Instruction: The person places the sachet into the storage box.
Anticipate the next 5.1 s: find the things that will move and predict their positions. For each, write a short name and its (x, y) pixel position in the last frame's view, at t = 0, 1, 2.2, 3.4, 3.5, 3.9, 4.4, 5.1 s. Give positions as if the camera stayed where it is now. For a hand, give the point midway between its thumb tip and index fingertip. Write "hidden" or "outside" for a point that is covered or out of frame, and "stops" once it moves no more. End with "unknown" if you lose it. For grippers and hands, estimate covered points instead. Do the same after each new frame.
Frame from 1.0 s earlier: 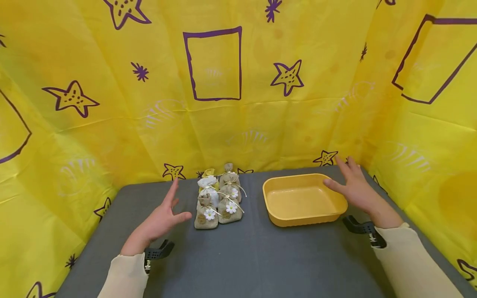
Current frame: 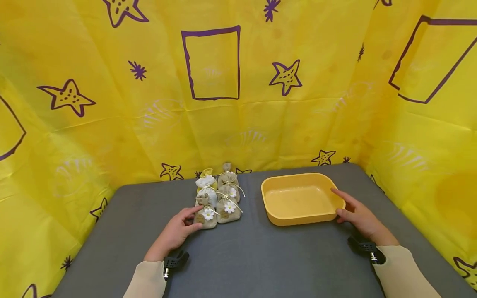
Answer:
brown burlap sachet with white flower: (206, 215) (204, 219) (197, 205) (272, 183) (279, 184) (294, 189) (294, 192) (313, 190)
left hand: (199, 217) (198, 221) (191, 204) (269, 184) (276, 186) (290, 190) (292, 191) (313, 192)

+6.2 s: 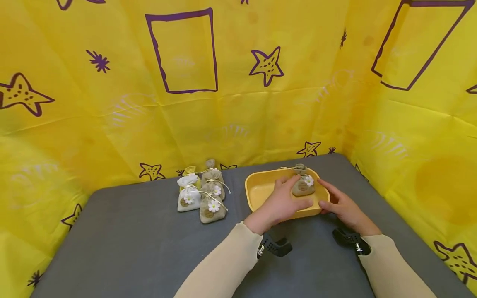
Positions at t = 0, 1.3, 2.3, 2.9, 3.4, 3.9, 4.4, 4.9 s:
brown burlap sachet with white flower: (212, 208) (212, 208) (212, 212) (214, 215) (216, 217) (217, 219) (216, 213) (226, 204)
left hand: (305, 189) (193, 210) (208, 213) (213, 212) (216, 218) (216, 218) (212, 211) (222, 203)

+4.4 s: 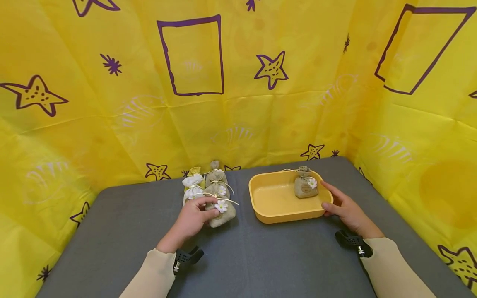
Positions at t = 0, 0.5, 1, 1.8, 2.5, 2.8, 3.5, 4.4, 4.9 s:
brown burlap sachet with white flower: (221, 210) (231, 202) (256, 185) (284, 187) stops
left hand: (216, 210) (227, 202) (253, 185) (281, 187) (288, 190) (291, 190) (279, 200) (169, 217) (171, 206)

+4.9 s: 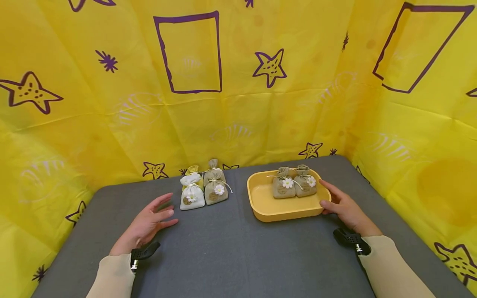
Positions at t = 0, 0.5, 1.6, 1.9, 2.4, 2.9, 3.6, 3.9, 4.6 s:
white sachet with white flower: (192, 194) (193, 193) (196, 204) (197, 206) (195, 203) (202, 195) (258, 186) (262, 183) (262, 185)
left hand: (168, 205) (186, 196) (193, 208) (193, 209) (190, 204) (197, 197) (255, 188) (260, 183) (263, 188)

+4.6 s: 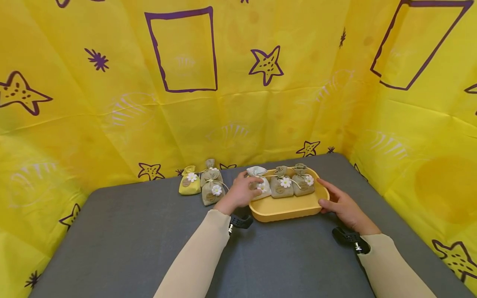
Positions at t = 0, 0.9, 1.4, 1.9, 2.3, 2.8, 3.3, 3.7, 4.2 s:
brown burlap sachet with white flower: (212, 190) (212, 190) (212, 190) (212, 190) (213, 190) (219, 200) (224, 206) (224, 198) (255, 185)
left hand: (261, 188) (249, 189) (194, 209) (192, 198) (206, 192) (214, 202) (219, 209) (219, 200) (249, 187)

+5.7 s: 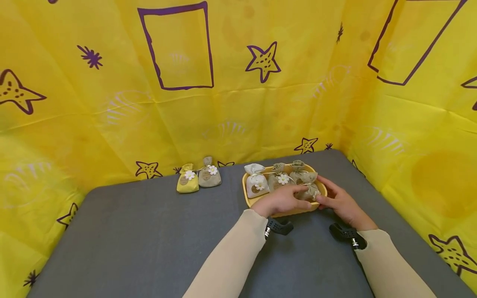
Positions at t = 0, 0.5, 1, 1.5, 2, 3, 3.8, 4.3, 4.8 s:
yellow sachet with white flower: (188, 180) (188, 180) (188, 180) (188, 180) (188, 180) (188, 194) (190, 199) (193, 199) (195, 198)
left hand: (310, 198) (309, 206) (255, 227) (192, 212) (164, 187) (182, 194) (187, 196) (189, 200) (190, 200)

